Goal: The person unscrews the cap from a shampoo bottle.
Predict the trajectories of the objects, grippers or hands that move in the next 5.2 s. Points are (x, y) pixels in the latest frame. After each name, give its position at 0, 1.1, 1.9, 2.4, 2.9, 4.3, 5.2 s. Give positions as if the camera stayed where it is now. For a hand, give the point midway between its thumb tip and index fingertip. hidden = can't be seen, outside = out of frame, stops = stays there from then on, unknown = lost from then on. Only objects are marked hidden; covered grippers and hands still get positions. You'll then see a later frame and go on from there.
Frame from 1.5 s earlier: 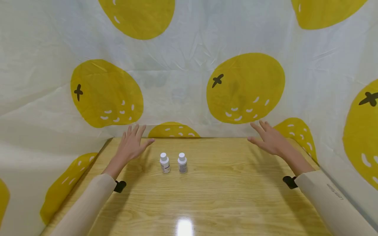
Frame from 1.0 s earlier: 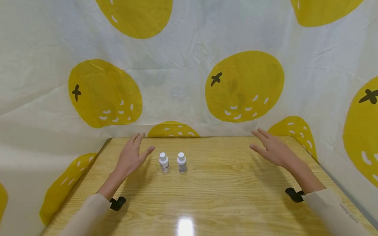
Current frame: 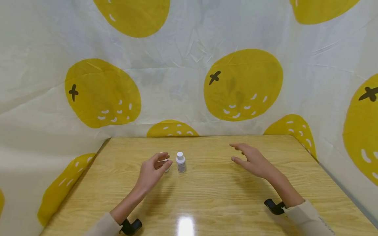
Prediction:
small white shampoo bottle with cap: (181, 163) (181, 162) (184, 162) (192, 163) (196, 164) (198, 170) (199, 170)
left hand: (174, 158) (187, 162) (191, 163) (199, 164) (204, 165) (207, 171) (207, 171)
right hand: (235, 152) (219, 154) (214, 153) (210, 155) (204, 158) (205, 164) (206, 165)

